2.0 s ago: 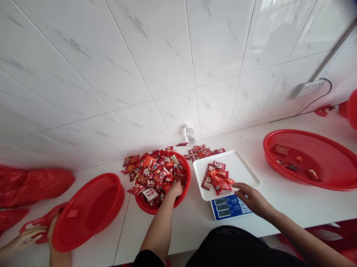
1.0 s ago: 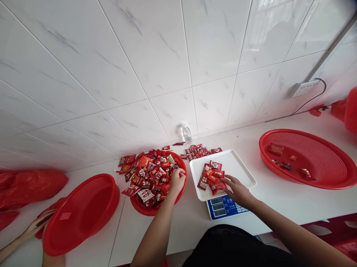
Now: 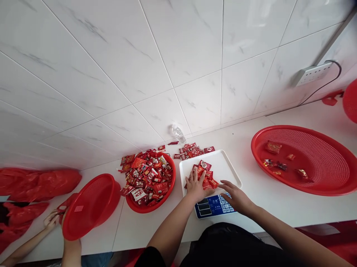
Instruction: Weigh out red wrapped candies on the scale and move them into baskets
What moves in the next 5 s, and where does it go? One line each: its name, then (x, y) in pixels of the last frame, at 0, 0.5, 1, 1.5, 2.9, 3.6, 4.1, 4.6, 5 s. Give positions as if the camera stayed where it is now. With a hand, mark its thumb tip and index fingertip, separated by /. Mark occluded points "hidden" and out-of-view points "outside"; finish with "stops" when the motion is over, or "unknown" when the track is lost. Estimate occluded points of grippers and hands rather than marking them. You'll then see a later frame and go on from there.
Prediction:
bunch of red wrapped candies: (203, 177) (198, 171) (183, 184) (178, 189) (176, 193) (111, 206) (93, 208) stops
long red and white candy packet: hidden hidden (200, 177) (197, 176) (170, 182) (98, 200) hidden hidden hidden
small orange-red candy: hidden (191, 167) (191, 167) (191, 167) (189, 177) hidden hidden hidden hidden
left hand: (214, 190)/(205, 172) (203, 175)/(202, 168) (184, 178)/(184, 178) (176, 183)/(179, 186) (174, 195)/(178, 191) (110, 203)/(110, 201) (114, 189)/(113, 187) (173, 191)/(174, 175) (168, 198)/(169, 190)
right hand: (223, 194)/(217, 186) (220, 191)/(217, 184) (212, 181)/(210, 176) (203, 183)/(199, 177) (191, 179)/(190, 178) (180, 215)/(180, 209) (185, 210)/(186, 206) (194, 208)/(193, 204) (192, 206)/(192, 203)

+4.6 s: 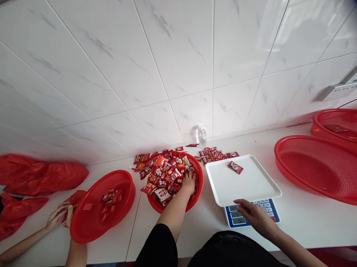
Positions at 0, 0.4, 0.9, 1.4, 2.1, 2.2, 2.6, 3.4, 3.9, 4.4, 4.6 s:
red and gold snack packet: hidden hidden (185, 185) (199, 170) (239, 184) (238, 182) (241, 179) stops
small orange-red candy: hidden hidden hidden hidden (219, 171) (214, 173) (225, 192) (237, 196) (239, 199) stops
left hand: (200, 191)/(198, 175) (194, 198)/(194, 190) (184, 179)/(184, 177) (198, 162)/(193, 161) (218, 166)/(215, 166) (215, 168)/(212, 168) (224, 186)/(217, 183) (191, 185)/(184, 173) (188, 184)/(184, 180) (192, 177)/(189, 174) (190, 174)/(189, 173)
right hand: (239, 208)/(234, 205) (237, 206)/(232, 203) (242, 205)/(236, 203) (242, 202)/(237, 200) (246, 183)/(244, 181) (247, 182)/(248, 174) (236, 190)/(233, 189) (240, 194)/(237, 193) (242, 198)/(239, 197) stops

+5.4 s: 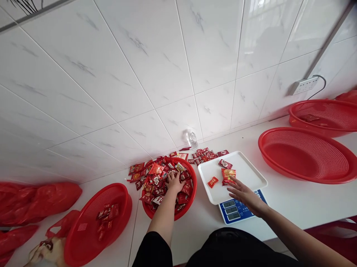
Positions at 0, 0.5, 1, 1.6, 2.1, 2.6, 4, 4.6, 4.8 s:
handful of red wrapped candies: hidden (178, 175) (184, 168) (218, 177) stops
left hand: (185, 180)/(180, 172) (183, 181)/(178, 173) (186, 171)/(187, 169) (219, 183)/(218, 170) (220, 193)/(220, 182) (189, 186)/(189, 181) (173, 189)/(172, 183) (174, 188)/(177, 182) (180, 180)/(181, 174)
right hand: (231, 186)/(230, 176) (232, 193)/(227, 189) (231, 193)/(228, 191) (228, 190)/(222, 180) (228, 176)/(225, 170) (228, 181)/(225, 173) (236, 196)/(233, 186) (238, 199)/(233, 191) (239, 197)/(234, 189)

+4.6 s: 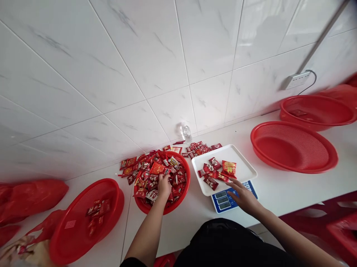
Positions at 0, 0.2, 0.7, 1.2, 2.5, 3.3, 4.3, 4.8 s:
red and gold snack packet: (229, 168) (229, 168) (229, 168) (231, 163) (284, 148) (299, 152) stops
small orange-red candy: (209, 176) (209, 176) (209, 176) (209, 176) (209, 176) (209, 176) (209, 176) (226, 173)
handful of red wrapped candies: (210, 175) (210, 175) (210, 175) (210, 175) (210, 175) (209, 173) (282, 150) (282, 150)
left hand: (167, 183)/(170, 176) (173, 175)/(174, 169) (207, 175)/(205, 168) (195, 193)/(194, 190) (187, 187)/(187, 185) (190, 194)/(185, 185) (191, 193)/(186, 186) (179, 188)/(180, 185)
right hand: (229, 192)/(225, 184) (231, 190)/(226, 182) (224, 186)/(224, 170) (211, 179)/(210, 166) (276, 140)/(283, 133) (207, 175)/(207, 171) (243, 155)/(238, 153) (228, 173)/(226, 169)

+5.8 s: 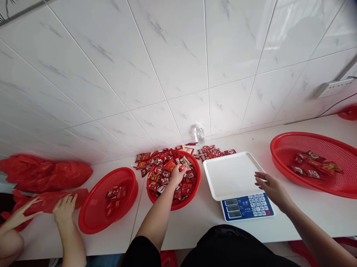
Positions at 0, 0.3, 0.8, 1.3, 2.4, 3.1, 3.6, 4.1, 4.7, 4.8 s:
handful of red wrapped candies: (184, 168) (210, 170) (226, 178) (226, 178) (226, 178) (226, 178) (226, 178) (225, 178) (225, 174) (225, 175)
red wrapped candy: hidden hidden hidden hidden hidden hidden (205, 170) (219, 175) hidden hidden
left hand: (186, 169)/(184, 166) (212, 167)/(210, 165) (199, 168)/(200, 166) (194, 179)/(195, 176) (222, 180)/(222, 172) (192, 180)/(191, 176) (202, 165)/(204, 165) (217, 178)/(220, 168) (192, 179)/(194, 172) (190, 182)/(189, 174)
right hand: (256, 178)/(255, 174) (251, 182)/(248, 177) (256, 188)/(253, 183) (249, 190)/(246, 186) (237, 188)/(233, 178) (236, 192)/(232, 185) (240, 192)/(235, 185) (228, 184)/(227, 171) (225, 185)/(222, 174) (229, 187)/(227, 173)

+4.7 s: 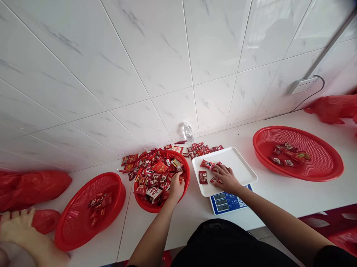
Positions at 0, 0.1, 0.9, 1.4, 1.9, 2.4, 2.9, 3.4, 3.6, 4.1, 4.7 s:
few dark red wrapped candies: hidden hidden hidden hidden hidden hidden (168, 173) (164, 174) (191, 180) (200, 193) (197, 195)
left hand: (182, 180)/(183, 172) (179, 183)/(179, 175) (180, 174)/(178, 166) (184, 175)/(179, 179) (169, 160)/(164, 153) (175, 177)/(173, 177) (170, 178)/(171, 172) (164, 169)/(161, 169) (188, 176)/(189, 178) (198, 183)/(203, 189) (196, 186)/(200, 191)
right hand: (213, 183)/(210, 172) (217, 184)/(214, 171) (233, 188)/(232, 178) (232, 189)/(230, 181) (231, 188)/(229, 181) (227, 186)/(223, 180) (228, 191)/(223, 185) (228, 194)/(223, 188) (218, 194)/(214, 183) (215, 180)/(216, 168) (212, 170)/(211, 165)

